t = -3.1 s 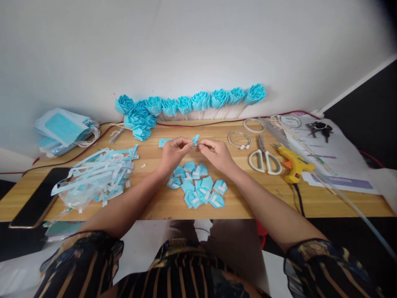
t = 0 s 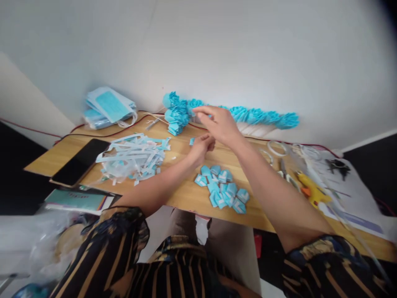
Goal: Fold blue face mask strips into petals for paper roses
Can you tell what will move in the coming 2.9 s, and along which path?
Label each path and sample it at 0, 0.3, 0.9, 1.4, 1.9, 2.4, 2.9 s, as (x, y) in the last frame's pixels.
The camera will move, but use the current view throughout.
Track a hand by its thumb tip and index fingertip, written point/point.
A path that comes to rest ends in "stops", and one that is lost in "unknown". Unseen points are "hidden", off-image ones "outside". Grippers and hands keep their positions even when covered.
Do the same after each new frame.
folded blue mask petal: (227, 137) (228, 137) (236, 136) (230, 143) (222, 145) (216, 147) (215, 147)
left hand: (219, 136)/(216, 140) (224, 138)/(219, 143) (216, 135)/(217, 136) (207, 146)/(205, 147) (206, 149)/(202, 153) stops
right hand: (199, 116)/(192, 117) (239, 131)/(231, 133) (240, 138)/(240, 140) (234, 145)/(234, 148) (224, 146)/(227, 148) (219, 148)/(220, 148) (218, 149)/(220, 150)

